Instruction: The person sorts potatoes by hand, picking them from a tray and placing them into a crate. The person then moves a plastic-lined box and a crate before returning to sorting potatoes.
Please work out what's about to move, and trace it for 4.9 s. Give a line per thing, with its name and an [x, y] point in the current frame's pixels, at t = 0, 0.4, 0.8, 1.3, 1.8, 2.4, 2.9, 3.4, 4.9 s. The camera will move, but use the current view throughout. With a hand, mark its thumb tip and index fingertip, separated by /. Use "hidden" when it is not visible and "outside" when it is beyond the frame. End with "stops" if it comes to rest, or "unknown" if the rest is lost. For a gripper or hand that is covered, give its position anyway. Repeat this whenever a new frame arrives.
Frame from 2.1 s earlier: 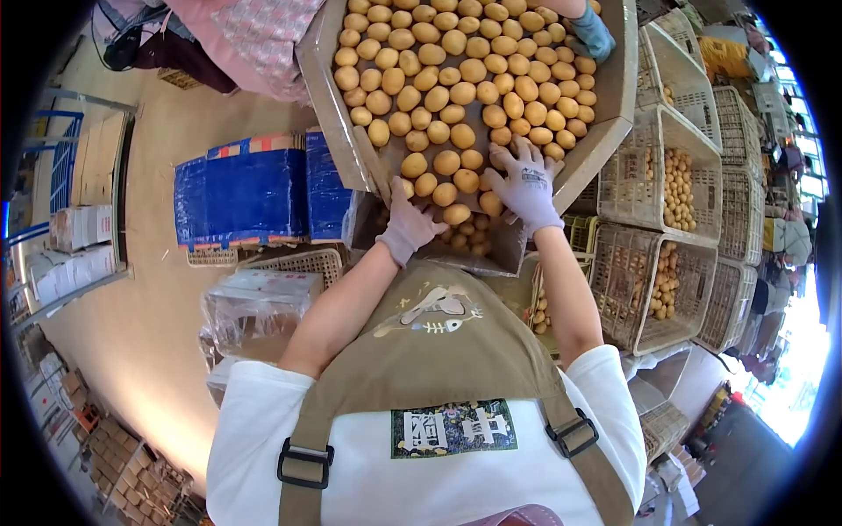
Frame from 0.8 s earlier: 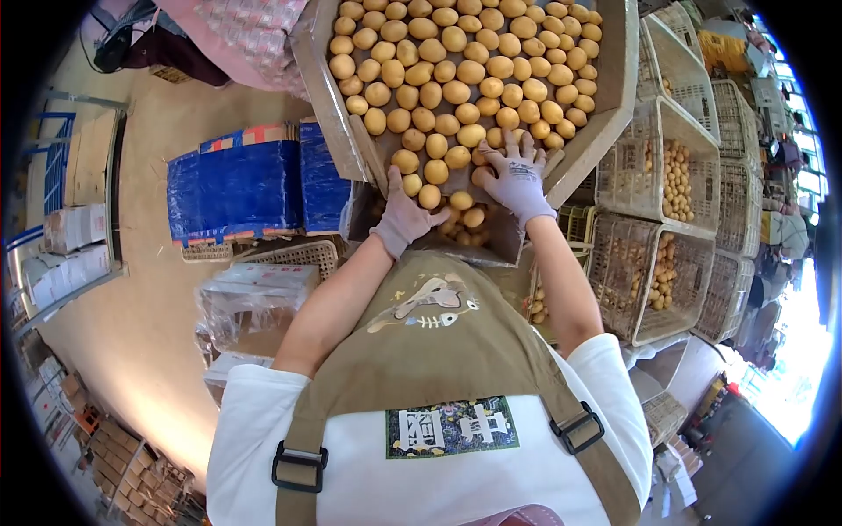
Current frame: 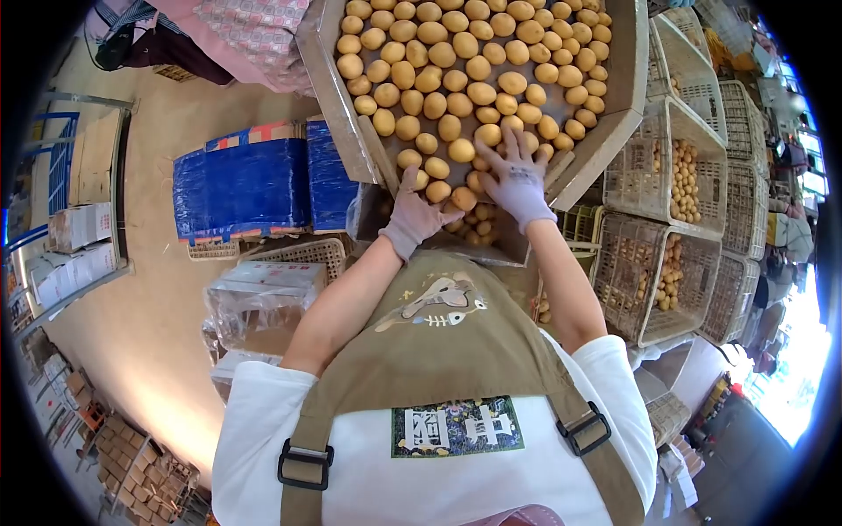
oval yellow potato: hidden hidden [523, 119] [535, 140] [544, 148] [621, 171] hidden hidden hidden
right hand: [485, 175]/[478, 143] [484, 185]/[478, 154] [525, 133]/[526, 106] [525, 145]/[536, 125] [530, 155]/[538, 126] [617, 163]/[626, 145] [507, 197]/[509, 171] [498, 149]/[505, 130] [504, 157]/[501, 144]

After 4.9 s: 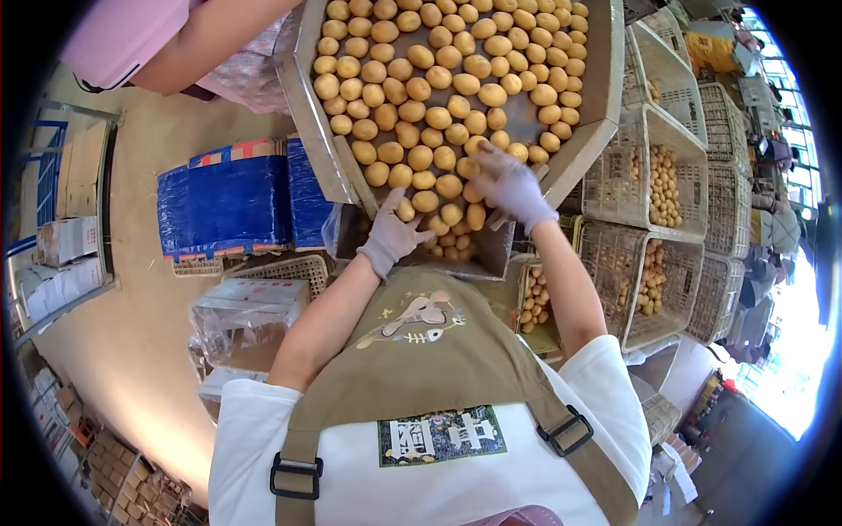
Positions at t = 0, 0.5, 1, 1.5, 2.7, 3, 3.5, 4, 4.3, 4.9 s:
left hand: [397, 189]/[415, 187] [379, 180]/[419, 178] [385, 179]/[421, 179] [386, 179]/[420, 179] [377, 183]/[415, 185] stops
right hand: [477, 175]/[474, 162] [529, 120]/[522, 103] [531, 86]/[542, 70] [532, 112]/[535, 94] [463, 176]/[465, 152] [454, 190]/[452, 161] [483, 155]/[490, 128] [441, 219]/[438, 183] [457, 170]/[457, 158] unknown

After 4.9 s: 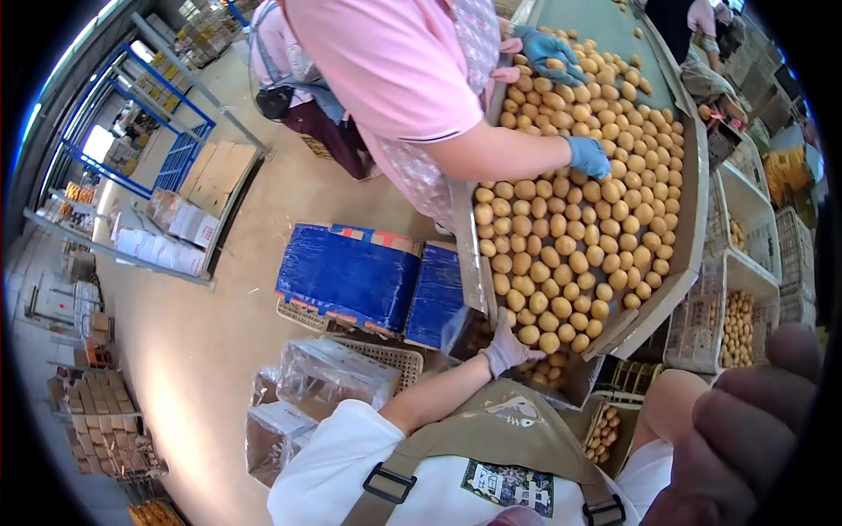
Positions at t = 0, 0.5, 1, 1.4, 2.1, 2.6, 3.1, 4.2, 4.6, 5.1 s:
round yellow potato: hidden hidden hidden hidden hidden hidden hidden [573, 225] [584, 265] [586, 306]
left hand: [501, 306]/[529, 314] [504, 302]/[535, 308] [503, 303]/[534, 310] [502, 303]/[534, 309] [503, 305]/[534, 310] [501, 302]/[538, 305] [521, 324]/[531, 321] [512, 306]/[544, 310] stops
right hand: [647, 344]/[684, 319] [656, 292]/[690, 259] [662, 340]/[682, 280] [661, 372]/[706, 277] [639, 339]/[644, 298] [568, 310]/[570, 292] [571, 327]/[581, 305] [570, 238]/[574, 231] [573, 275]/[589, 255] [581, 323]/[593, 297]

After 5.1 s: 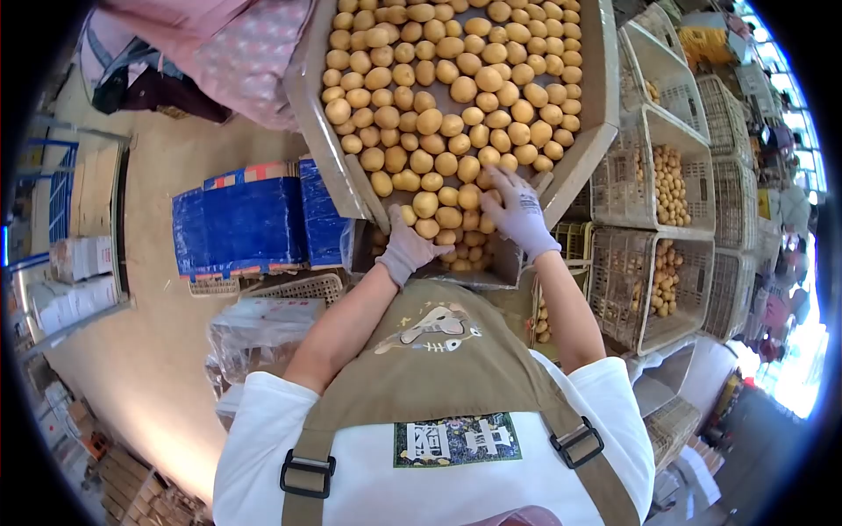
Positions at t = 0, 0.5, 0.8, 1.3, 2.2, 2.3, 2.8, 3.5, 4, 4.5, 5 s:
left hand: [404, 198]/[442, 200] [390, 203]/[433, 197] [401, 200]/[435, 191] [391, 199]/[432, 196] [413, 221]/[420, 216] [411, 215]/[423, 211] [388, 198]/[429, 194] [411, 201]/[428, 202] [411, 201]/[434, 202] [389, 200]/[427, 199] [403, 199]/[432, 199]
right hand: [485, 200]/[493, 168] [487, 187]/[490, 178] [476, 218]/[468, 194] [470, 137]/[471, 112] [489, 186]/[493, 181] [473, 163]/[485, 141] [451, 204]/[439, 176] [497, 149]/[506, 135] [414, 195]/[402, 171] [457, 228]/[449, 197] [452, 193]/[455, 161]

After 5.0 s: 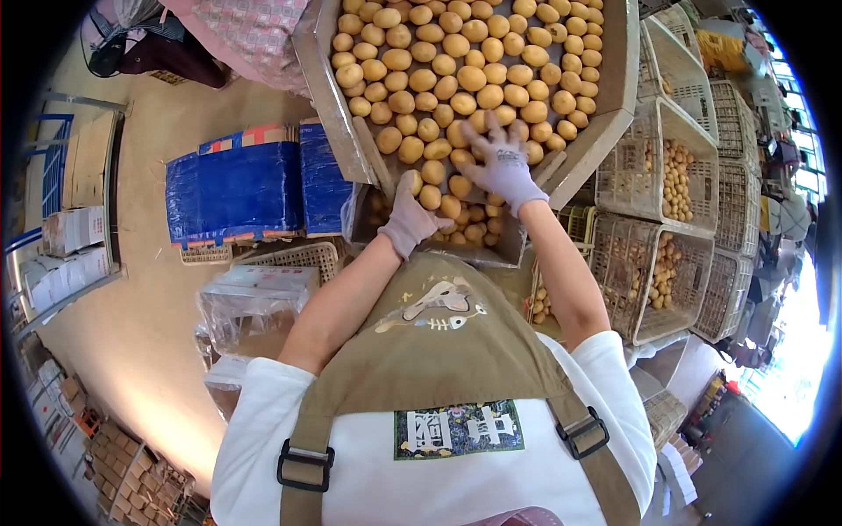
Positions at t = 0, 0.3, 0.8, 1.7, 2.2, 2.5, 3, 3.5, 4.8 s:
small yellow potato: hidden [473, 62] [478, 65] [692, 174] hidden hidden hidden hidden hidden
large round yellow potato: hidden hidden hidden hidden [487, 100] [476, 84] [542, 119] [551, 148] hidden
left hand: [411, 167]/[441, 169] [398, 166]/[438, 171] [398, 166]/[431, 167] [401, 165]/[439, 168] [402, 166]/[432, 169] [390, 162]/[435, 160] [402, 162]/[443, 162] [400, 163]/[444, 159] [419, 176]/[433, 180]
right hand: [464, 164]/[469, 131] [477, 66]/[475, 58] [480, 66]/[483, 55] [676, 177]/[694, 184] [476, 105]/[485, 85] [487, 91]/[476, 72] [540, 131]/[540, 91] [560, 152]/[545, 118] [483, 173]/[486, 154]

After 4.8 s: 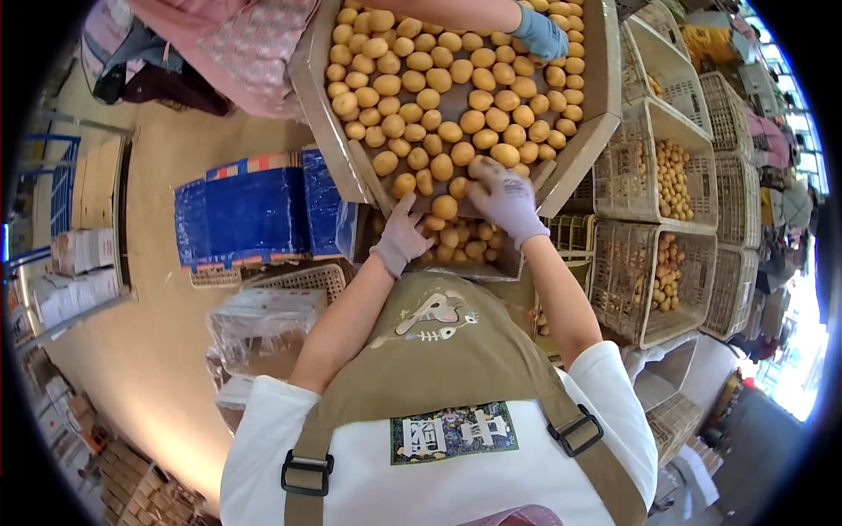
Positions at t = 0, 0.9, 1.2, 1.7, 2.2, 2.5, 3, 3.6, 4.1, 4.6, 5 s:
left hand: [413, 192]/[428, 196] [387, 183]/[431, 193] [397, 185]/[426, 196] [409, 187]/[432, 190] [396, 186]/[428, 186] [388, 184]/[428, 185] [399, 187]/[431, 188] stops
right hand: [472, 185]/[476, 167] [482, 183]/[485, 160] [488, 164]/[493, 142] [467, 168]/[472, 143] [473, 184]/[485, 160] [477, 182]/[486, 162] [451, 166]/[463, 135] [469, 169]/[466, 150] [506, 130]/[516, 110] [475, 196]/[479, 175] [498, 132]/[500, 124]

